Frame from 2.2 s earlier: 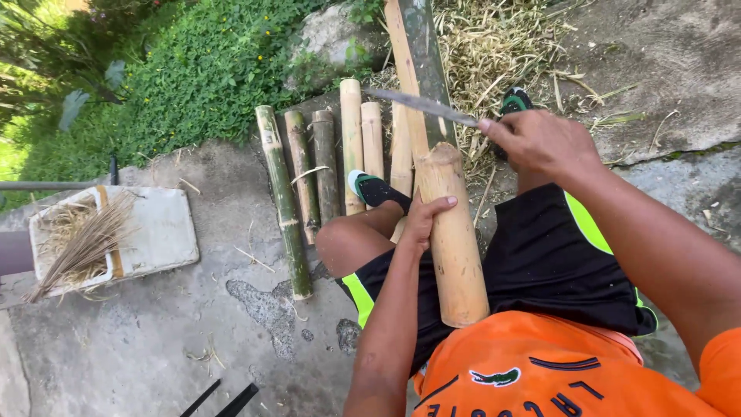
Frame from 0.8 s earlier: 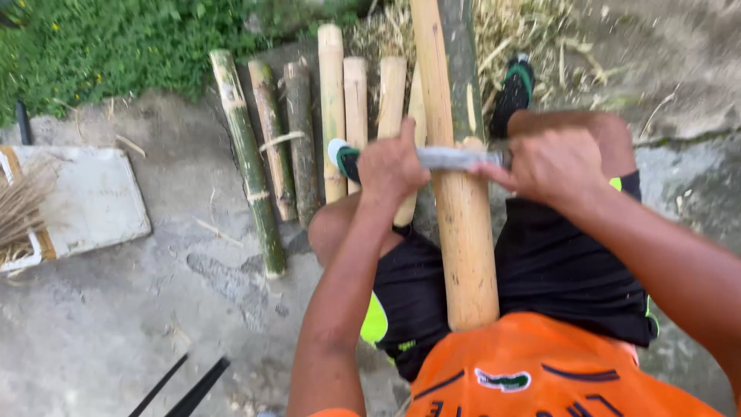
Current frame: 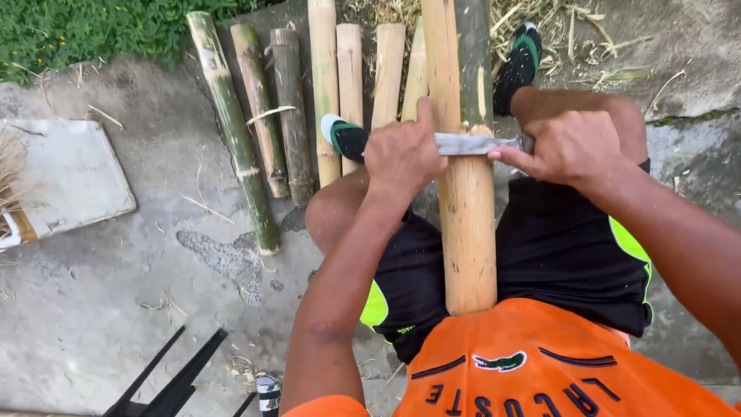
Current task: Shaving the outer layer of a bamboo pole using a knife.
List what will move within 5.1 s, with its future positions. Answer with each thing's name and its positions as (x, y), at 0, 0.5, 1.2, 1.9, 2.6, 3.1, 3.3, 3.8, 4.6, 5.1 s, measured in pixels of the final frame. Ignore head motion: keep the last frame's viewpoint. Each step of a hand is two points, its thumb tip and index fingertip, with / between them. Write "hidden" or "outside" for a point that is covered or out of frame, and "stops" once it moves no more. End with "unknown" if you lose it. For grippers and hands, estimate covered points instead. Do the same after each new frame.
steel knife: (479, 145) (479, 154) (473, 140) (474, 139) (485, 149) (479, 144) (477, 137) (479, 145) (462, 107) (464, 74)
left hand: (436, 147)/(422, 120) (435, 144)/(421, 117) (422, 148)/(405, 110) (426, 147)/(408, 98) (434, 141)/(420, 106) (431, 141)/(416, 96) (427, 146)/(412, 99) (423, 139)/(416, 86) (409, 116)/(394, 66) (417, 83)/(397, 38)
right hand: (492, 166)/(539, 153) (494, 165)/(546, 154) (482, 159)/(532, 149) (488, 151)/(535, 128) (498, 160)/(559, 152) (490, 157)/(550, 154) (487, 162)/(540, 155) (488, 153)/(545, 140) (481, 124)/(528, 122) (484, 80)/(547, 78)

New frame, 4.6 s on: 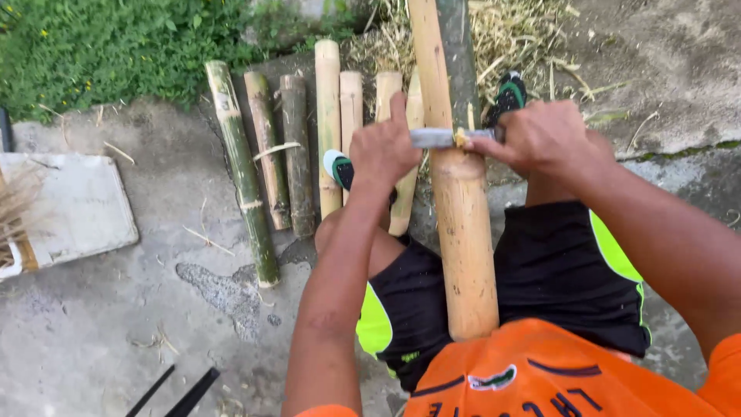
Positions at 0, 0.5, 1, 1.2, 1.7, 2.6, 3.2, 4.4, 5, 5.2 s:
steel knife: (456, 138) (457, 109) (453, 91) (462, 136) (447, 79) (437, 6) outside (427, 11) outside outside
left hand: (408, 146)/(394, 102) (415, 116)/(397, 78) (413, 110)/(390, 67) (417, 141)/(397, 100) (405, 90)/(381, 45) (403, 13)/outside outside (394, 20)/(365, 3) outside outside
right hand: (474, 152)/(517, 151) (475, 114)/(531, 112) (490, 69)/(523, 94) (499, 110)/(526, 136) (486, 53)/(519, 78) outside/(509, 4) outside outside outside outside

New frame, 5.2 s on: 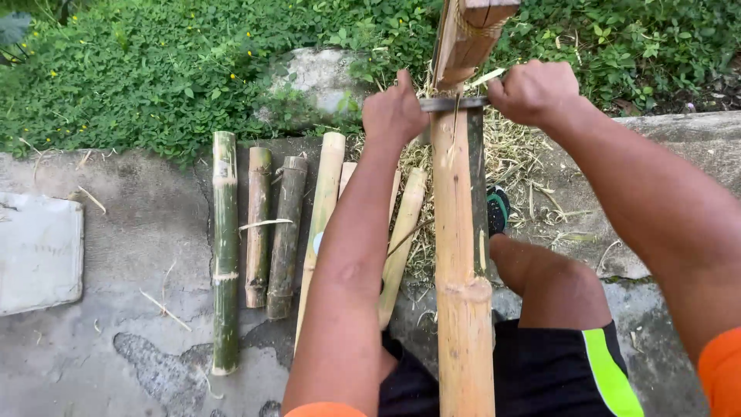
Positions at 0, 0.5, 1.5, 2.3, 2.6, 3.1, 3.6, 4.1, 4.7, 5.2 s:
steel knife: (456, 103) (459, 108) (473, 282) (464, 276) (468, 265) (469, 199) (463, 173) (464, 117) (458, 101) (469, 235)
left hand: (428, 95)/(403, 73) (427, 112)/(406, 88) (441, 277)/(429, 244) (431, 266)/(417, 231) (434, 251)/(421, 210) (435, 190)/(423, 159) (449, 172)/(419, 124) (434, 118)/(411, 72) (426, 94)/(404, 79) (429, 230)/(420, 202)
right hand: (492, 78)/(527, 108) (501, 87)/(529, 111) (509, 268)/(512, 283) (501, 256)/(511, 267) (505, 239)/(516, 256) (513, 200)/(517, 200) (500, 167)/(514, 186) (499, 110)/(516, 136) (497, 82)/(508, 109) (504, 220)/(510, 233)

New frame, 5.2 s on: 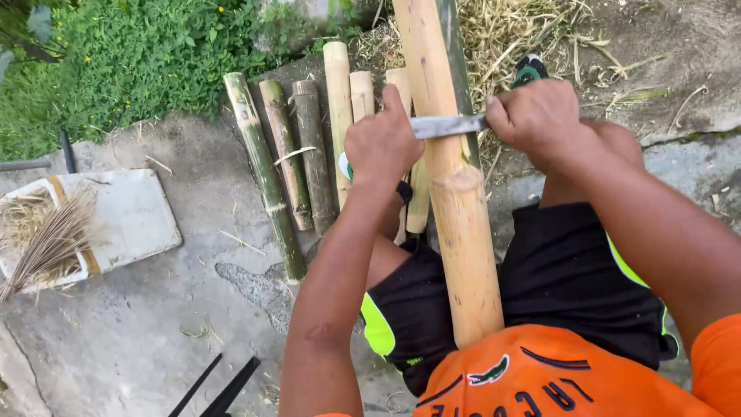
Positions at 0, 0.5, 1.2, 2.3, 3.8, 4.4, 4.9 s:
steel knife: (452, 125) (459, 168) (446, 145) (444, 83) outside (464, 186) (465, 175)
left hand: (405, 129)/(388, 101) (420, 168)/(401, 144) (412, 142)/(386, 106) (427, 83)/(376, 55) outside (428, 193)/(409, 174) (428, 188)/(404, 169)
right hand: (490, 98)/(505, 111) (495, 146)/(505, 161) (487, 134)/(507, 153) (480, 61)/(507, 77) outside (501, 162)/(527, 169) (502, 152)/(524, 163)

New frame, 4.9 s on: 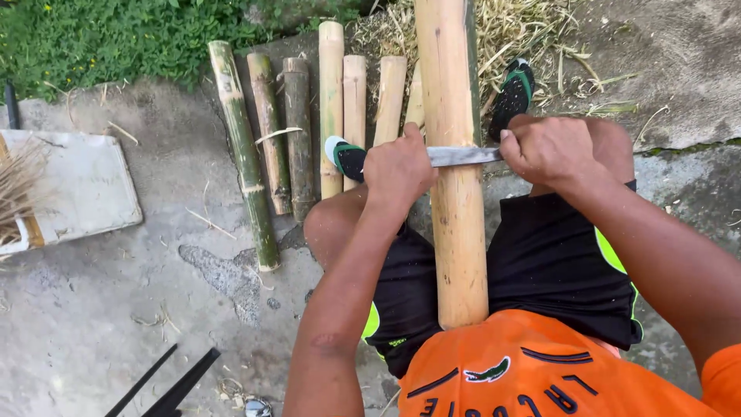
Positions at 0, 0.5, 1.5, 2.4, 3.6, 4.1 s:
steel knife: (467, 155) (465, 162) (462, 158) (450, 112) outside (458, 152)
left hand: (429, 166)/(407, 144) (431, 170)/(409, 145) (423, 151)/(413, 127) (406, 116)/(398, 102) outside (423, 162)/(404, 130)
right hand: (505, 134)/(523, 149) (502, 140)/(513, 155) (502, 147)/(505, 161) (491, 96)/(506, 121) outside (495, 121)/(508, 127)

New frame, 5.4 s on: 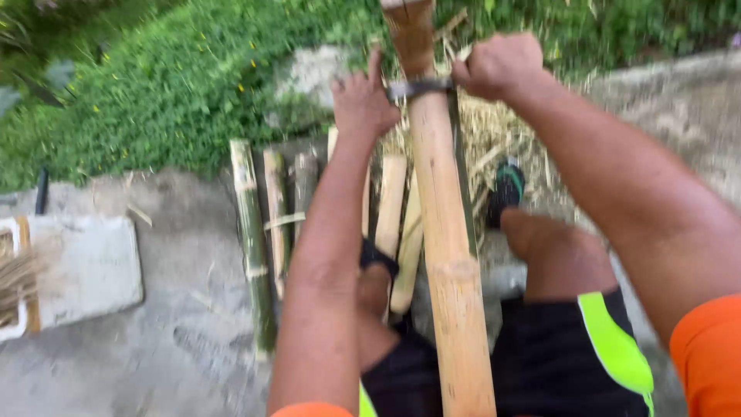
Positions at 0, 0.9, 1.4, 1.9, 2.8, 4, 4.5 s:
steel knife: (425, 87) (576, 227) (460, 264) (449, 244) (435, 126) (455, 235) (429, 80)
left hand: (391, 106)/(373, 41) (488, 311)/(438, 260) (398, 251)/(415, 254) (400, 235)/(411, 235) (382, 119)/(396, 129) (401, 231)/(416, 235) (377, 77)/(392, 82)
right hand: (458, 63)/(495, 82) (617, 265)/(601, 280) (483, 285)/(521, 279) (475, 247)/(516, 245) (467, 140)/(510, 145) (482, 244)/(496, 221) (464, 88)/(506, 88)

